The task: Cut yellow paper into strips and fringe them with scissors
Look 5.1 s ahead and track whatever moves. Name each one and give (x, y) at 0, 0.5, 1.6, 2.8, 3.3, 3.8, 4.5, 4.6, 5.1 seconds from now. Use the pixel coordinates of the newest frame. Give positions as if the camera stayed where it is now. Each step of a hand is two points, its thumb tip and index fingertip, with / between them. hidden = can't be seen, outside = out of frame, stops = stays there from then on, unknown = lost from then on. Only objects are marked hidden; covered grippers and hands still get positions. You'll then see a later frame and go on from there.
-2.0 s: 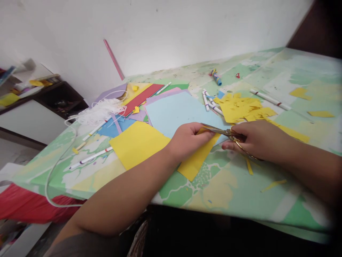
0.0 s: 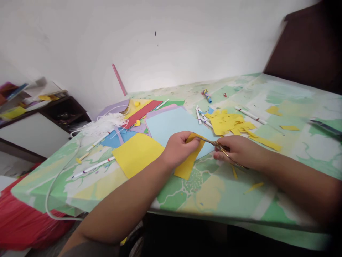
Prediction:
yellow paper strip: (190, 159) (190, 159) (192, 157) (194, 158) (194, 154) stops
right hand: (211, 155)/(221, 155) (212, 154)/(228, 152) (211, 153)/(226, 153) (211, 155)/(226, 154) (212, 152)/(231, 150) (212, 154)/(227, 152) (212, 153)/(228, 152) (213, 153)/(229, 152) (211, 155)/(226, 155)

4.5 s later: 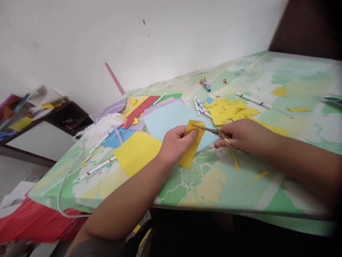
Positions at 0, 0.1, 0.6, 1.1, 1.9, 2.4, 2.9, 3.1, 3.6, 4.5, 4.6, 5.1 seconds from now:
yellow paper strip: (192, 146) (192, 145) (193, 147) (192, 145) (194, 145) (214, 161) outside outside hidden hidden hidden hidden
gold-handled scissors: (220, 133) (220, 133) (219, 137) (220, 136) (219, 137) (252, 143) outside outside hidden outside hidden hidden
left hand: (199, 131)/(196, 136) (198, 130)/(196, 136) (199, 131)/(197, 139) (196, 131)/(195, 136) (198, 130)/(196, 137) (236, 139)/(227, 143) outside unknown
right hand: (211, 144)/(228, 142) (212, 144)/(230, 142) (210, 147)/(226, 145) (210, 145)/(227, 145) (211, 147)/(227, 145) (243, 158)/(267, 155) outside outside unknown

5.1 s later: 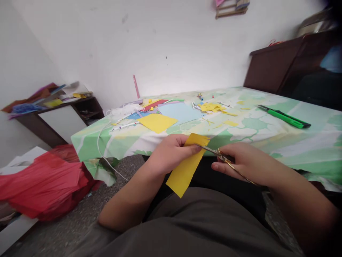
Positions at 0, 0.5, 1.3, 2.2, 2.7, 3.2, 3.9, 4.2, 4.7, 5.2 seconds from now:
yellow paper strip: (188, 166) (189, 157) (192, 152) (193, 151) (192, 151) (191, 150) (194, 154) (195, 154) (194, 158) (197, 155)
gold-handled scissors: (220, 155) (219, 151) (220, 145) (221, 150) (220, 150) (221, 149) (220, 152) (221, 152) (222, 154) (226, 151)
left hand: (203, 147)/(200, 154) (203, 145)/(199, 149) (203, 139)/(203, 145) (203, 139)/(201, 147) (202, 139)/(200, 148) (202, 137)/(200, 145) (205, 141)/(203, 148) (206, 143)/(203, 148) (204, 145)/(202, 149) (208, 143)/(206, 146)
right hand: (212, 166)/(227, 166) (209, 159)/(226, 162) (211, 153)/(226, 154) (212, 156)/(225, 159) (211, 156)/(226, 158) (213, 156)/(227, 157) (213, 159)/(225, 162) (212, 158)/(227, 160) (213, 161)/(228, 161) (217, 160)/(232, 160)

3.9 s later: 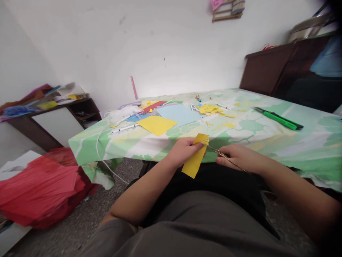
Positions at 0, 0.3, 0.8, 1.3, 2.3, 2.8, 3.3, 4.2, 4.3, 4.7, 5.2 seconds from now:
yellow paper strip: (196, 156) (197, 156) (195, 160) (198, 157) (199, 154) (198, 156) (198, 129) (187, 123) stops
gold-handled scissors: (221, 153) (222, 153) (222, 155) (227, 153) (225, 152) (225, 153) (216, 127) (208, 121) (208, 121) (205, 122) (205, 122)
left hand: (206, 143)/(204, 150) (207, 145)/(204, 150) (205, 147)/(203, 151) (210, 146)/(207, 148) (207, 141)/(206, 147) (208, 143)/(205, 149) (206, 120)/(203, 124) (192, 115)/(190, 117) (192, 115)/(190, 118) (194, 116)/(191, 120) (195, 118)/(192, 121)
right hand: (214, 161)/(226, 163) (213, 160)/(227, 162) (214, 162)/(228, 162) (217, 162)/(232, 161) (218, 159)/(229, 161) (216, 161)/(230, 162) (209, 132)/(222, 135) (203, 125)/(211, 128) (202, 125)/(211, 128) (200, 126)/(207, 127) (199, 126)/(207, 128)

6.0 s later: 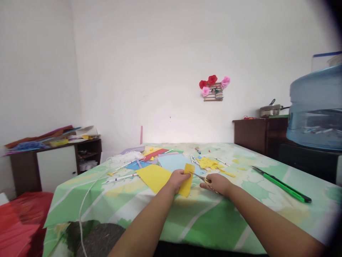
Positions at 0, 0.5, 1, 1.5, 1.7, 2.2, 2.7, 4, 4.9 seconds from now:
yellow paper strip: (188, 181) (187, 180) (188, 181) (188, 178) (188, 179) (189, 179) (188, 178) (192, 164) (191, 166)
gold-handled scissors: (205, 180) (205, 181) (204, 181) (204, 179) (204, 181) (204, 181) (205, 182) (209, 165) (205, 169)
left hand: (194, 174)/(189, 177) (194, 174)/(190, 176) (193, 175)/(190, 177) (191, 177)/(190, 177) (191, 177)/(190, 177) (192, 176)/(190, 177) (192, 176)/(190, 176) (193, 160)/(193, 162) (192, 162)/(192, 164)
right hand: (200, 185)/(208, 188) (199, 186)/(207, 187) (199, 187)/(207, 188) (199, 186)/(208, 187) (198, 187)/(208, 188) (199, 188)/(208, 188) (199, 189)/(208, 188) (205, 167)/(215, 171) (201, 173)/(211, 175)

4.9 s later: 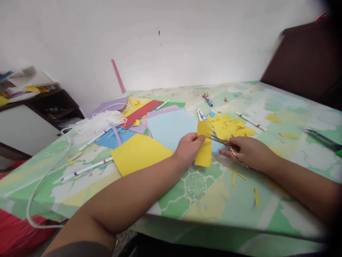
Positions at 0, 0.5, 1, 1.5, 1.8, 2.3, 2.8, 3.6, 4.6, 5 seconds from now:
yellow paper strip: (204, 143) (208, 148) (210, 149) (210, 147) (212, 147) (211, 150) (212, 150) (210, 147) stops
left hand: (205, 137)/(206, 140) (210, 141)/(210, 144) (213, 143)/(210, 147) (213, 140)/(212, 144) (215, 140)/(213, 143) (215, 142)/(213, 146) (216, 142)/(212, 148) (216, 142)/(212, 144) (216, 141)/(214, 145) (218, 143)/(215, 146)

